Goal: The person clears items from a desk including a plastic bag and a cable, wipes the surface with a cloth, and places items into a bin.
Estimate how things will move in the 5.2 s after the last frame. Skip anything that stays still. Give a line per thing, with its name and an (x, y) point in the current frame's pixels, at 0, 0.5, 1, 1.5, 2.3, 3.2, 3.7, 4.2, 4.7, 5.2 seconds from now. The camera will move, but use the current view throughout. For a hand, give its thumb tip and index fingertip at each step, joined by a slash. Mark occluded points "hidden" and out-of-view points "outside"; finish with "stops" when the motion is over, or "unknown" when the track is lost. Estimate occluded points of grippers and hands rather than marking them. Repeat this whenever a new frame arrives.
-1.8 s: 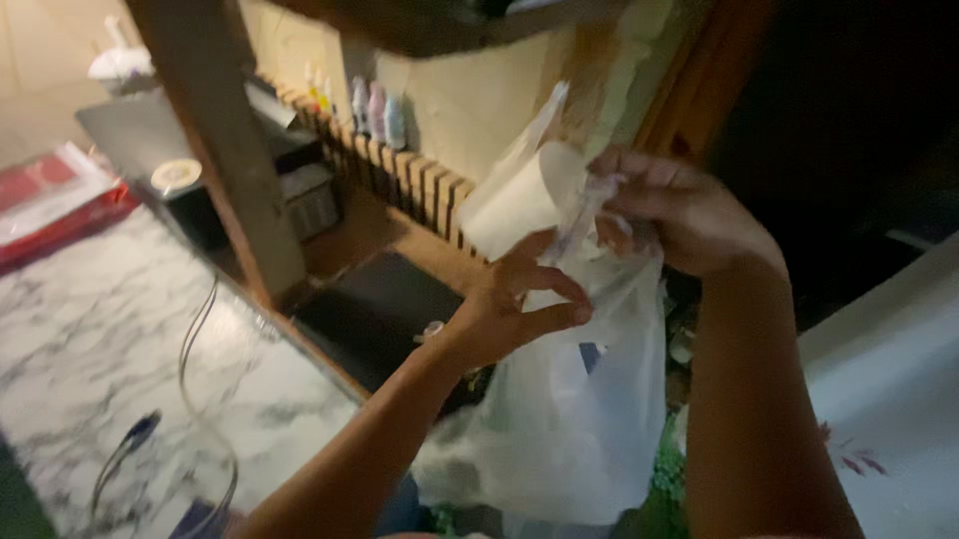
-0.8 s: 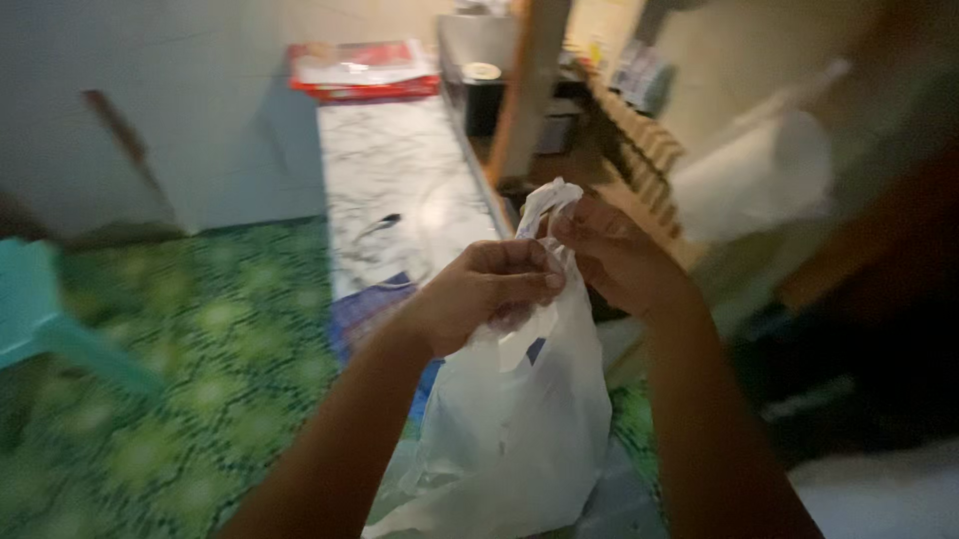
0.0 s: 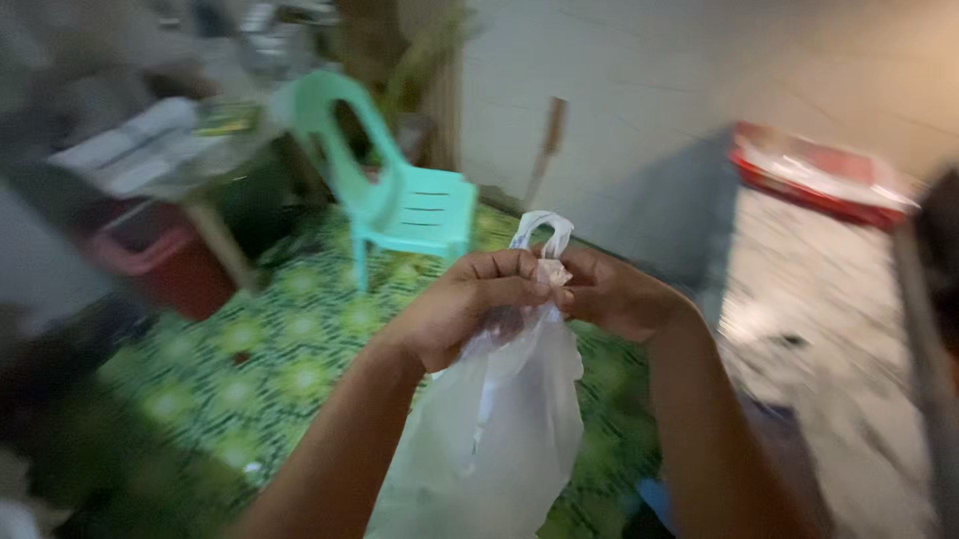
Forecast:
white plastic bag: (494, 419) (294, 196) (208, 143) (112, 164) (53, 137) (72, 147) (124, 81) (245, 111) (335, 105) (433, 113)
red swing-lid trash bin: (162, 262) (162, 262) (162, 262) (162, 262) (132, 178) (191, 204) (284, 173) (382, 176) (472, 180) (559, 173)
left hand: (539, 284)/(540, 290) (291, 90)/(288, 90) (156, 50)/(159, 60) (56, 87)/(61, 90) (1, 104)/(18, 105) (34, 126)/(48, 122) (113, 42)/(137, 40) (256, 57)/(277, 66) (368, 48)/(376, 54) (471, 60)/(478, 69)
right hand: (565, 294)/(524, 256) (322, 106)/(306, 94) (204, 78)/(192, 88) (107, 107)/(107, 114) (153, 185)/(178, 208) (169, 210)/(182, 232) (260, 150)/(267, 175) (364, 157)/(366, 181) (449, 180)/(449, 207) (522, 172)/(522, 198)

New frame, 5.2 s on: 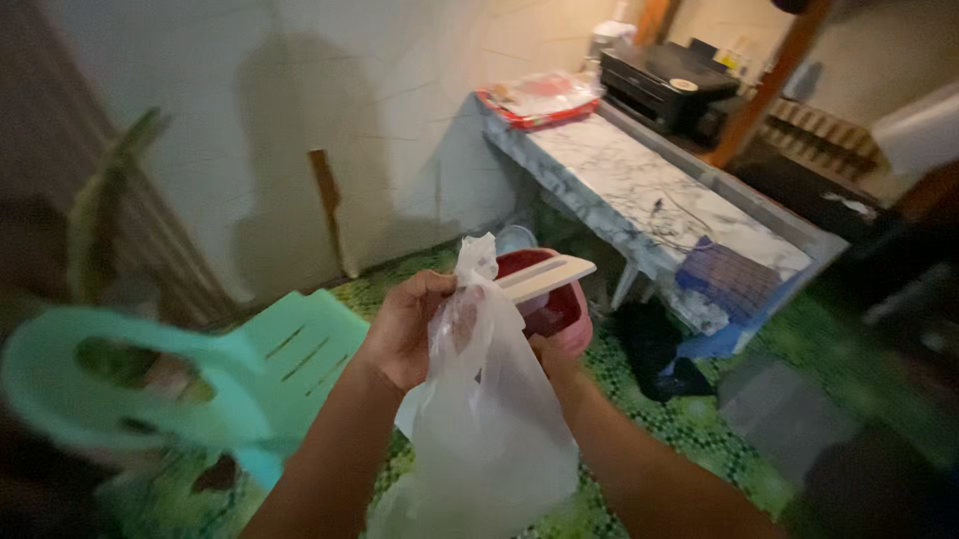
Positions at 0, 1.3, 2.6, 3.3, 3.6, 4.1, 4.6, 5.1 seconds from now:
white plastic bag: (482, 412) (472, 128) (439, 132) (435, 148) (432, 136) (415, 107) (428, 84) (459, 94)
red swing-lid trash bin: (542, 302) (522, 153) (494, 184) (484, 190) (475, 168) (455, 123) stops
left hand: (446, 279)/(473, 286) (475, 81)/(485, 86) (454, 111)/(461, 114) (444, 126)/(451, 128) (435, 112)/(441, 115) (425, 79)/(431, 83) (437, 29)/(442, 30) (444, 118)/(468, 92)
right hand: (508, 335)/(499, 355) (485, 184)/(482, 205) (472, 208)/(474, 224) (463, 217)/(467, 229) unknown

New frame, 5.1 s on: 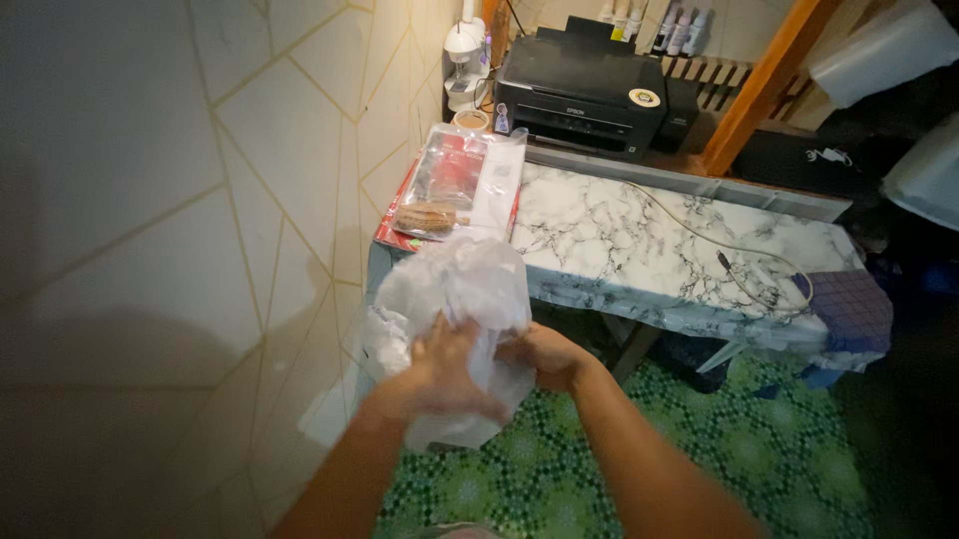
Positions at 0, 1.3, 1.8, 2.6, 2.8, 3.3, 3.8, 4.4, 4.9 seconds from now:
white plastic bag: (453, 322) (463, 388) (484, 374) (526, 440) (514, 422) (484, 387) stops
left hand: (498, 412)/(479, 318) (466, 361)/(468, 326) (468, 342)/(469, 312) (498, 447)/(498, 436) (496, 469)/(495, 429) (470, 419)/(465, 383) (471, 446)/(465, 390) (461, 442)/(451, 392) (460, 431)/(448, 406)
right hand: (494, 351)/(483, 342) (502, 367)/(486, 362) (559, 319)/(500, 334) (532, 445)/(524, 436) (522, 435)/(521, 423) (496, 402)/(492, 393) (485, 405)/(479, 406) (467, 399)/(457, 404) (464, 393)/(458, 396)

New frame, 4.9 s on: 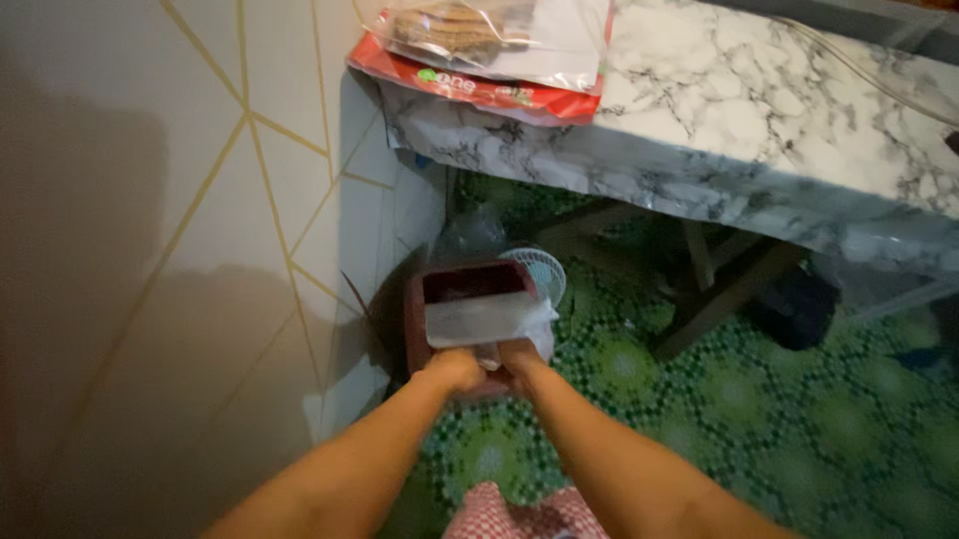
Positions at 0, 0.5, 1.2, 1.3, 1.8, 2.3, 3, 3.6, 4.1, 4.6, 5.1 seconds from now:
white plastic bag: (517, 332) (532, 323) (552, 332) (552, 332) hidden hidden hidden hidden hidden hidden hidden
left hand: (489, 397)/(469, 356) (497, 344)/(487, 322) (477, 411)/(473, 395) (451, 411)/(451, 379) (488, 456)/(491, 438) (613, 382)/(599, 364) (558, 329)/(553, 310) (619, 284)/(618, 267) (760, 175)/(740, 154) (696, 215)/(670, 179) (747, 184)/(732, 159)
right hand: (492, 337)/(482, 340) (493, 310)/(479, 307) (541, 317)/(512, 310) (572, 347)/(542, 336) (677, 341)/(666, 335) (794, 264)/(762, 260) (744, 321)/(713, 321) (791, 278)/(754, 275) (850, 197)/(805, 194) (795, 152)/(768, 141) (850, 140)/(828, 131)

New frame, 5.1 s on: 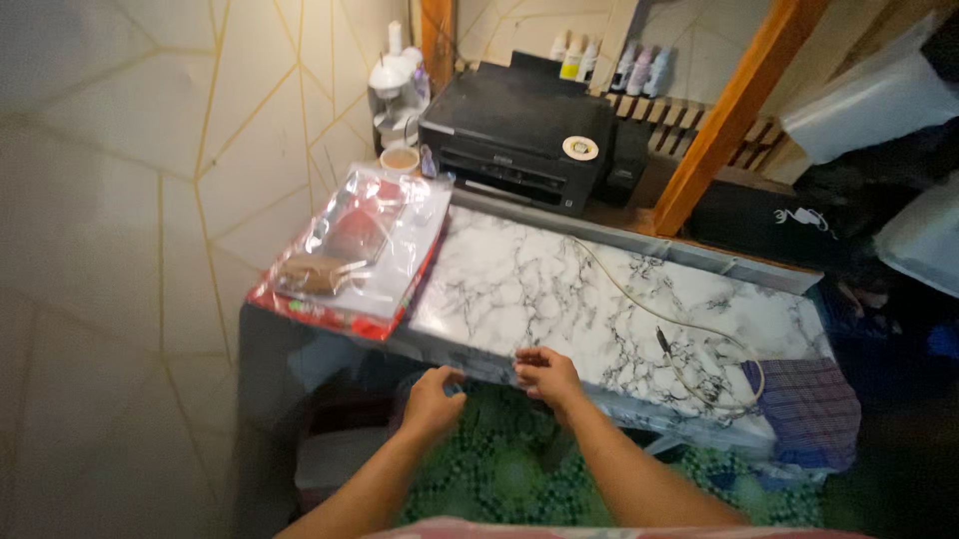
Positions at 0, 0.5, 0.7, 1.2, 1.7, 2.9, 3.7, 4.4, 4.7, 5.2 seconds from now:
left hand: (457, 399)/(457, 380) (497, 426)/(496, 405) (501, 431)/(499, 411) (493, 424)/(490, 404) (475, 400)/(472, 382) (543, 292)/(550, 276) (533, 284)/(539, 270) (531, 282)/(537, 268) (535, 282)/(540, 270) (548, 245)/(555, 235)
right hand: (519, 371)/(518, 360) (559, 373)/(555, 362) (565, 373)/(559, 362) (548, 375)/(541, 364) (534, 357)/(526, 347) (618, 282)/(618, 277) (603, 274)/(604, 269) (603, 269)/(604, 263) (623, 288)/(625, 282) (597, 296)/(622, 265)

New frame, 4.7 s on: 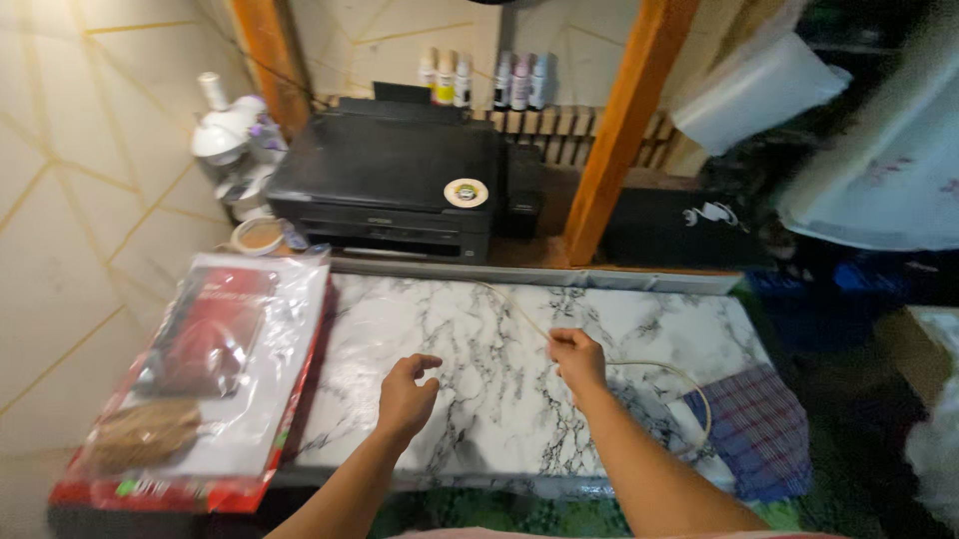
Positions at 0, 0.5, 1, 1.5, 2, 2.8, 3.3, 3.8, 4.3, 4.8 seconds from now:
beige USB cable: (599, 362) (598, 366) (482, 230) (432, 179) (437, 136) (403, 144) (407, 148) (368, 142) (363, 138) (419, 125)
clear packet with record book and papers: (210, 367) (210, 367) (210, 367) (210, 367) (210, 367) (216, 317) (211, 283) (198, 237) stops
roll of white tape: (259, 237) (259, 237) (259, 237) (259, 237) (259, 237) (259, 237) (259, 237) (259, 237) (259, 237) (235, 241)
left hand: (432, 383)/(438, 362) (445, 319)/(452, 301) (432, 251)/(431, 242) (323, 215)/(324, 231) (335, 236)/(330, 243) (320, 277)/(311, 254) (331, 241)/(308, 263) (211, 229)/(220, 233) (170, 140)/(171, 137) (257, 199)/(243, 228)
right hand: (546, 347)/(548, 336) (521, 349)/(544, 305) (481, 236)/(465, 231) (441, 195)/(428, 192) (426, 121)/(409, 121) (411, 132)/(405, 152) (359, 96)/(357, 116) (330, 96)/(327, 117) (415, 122)/(418, 140) (460, 91)/(464, 114)

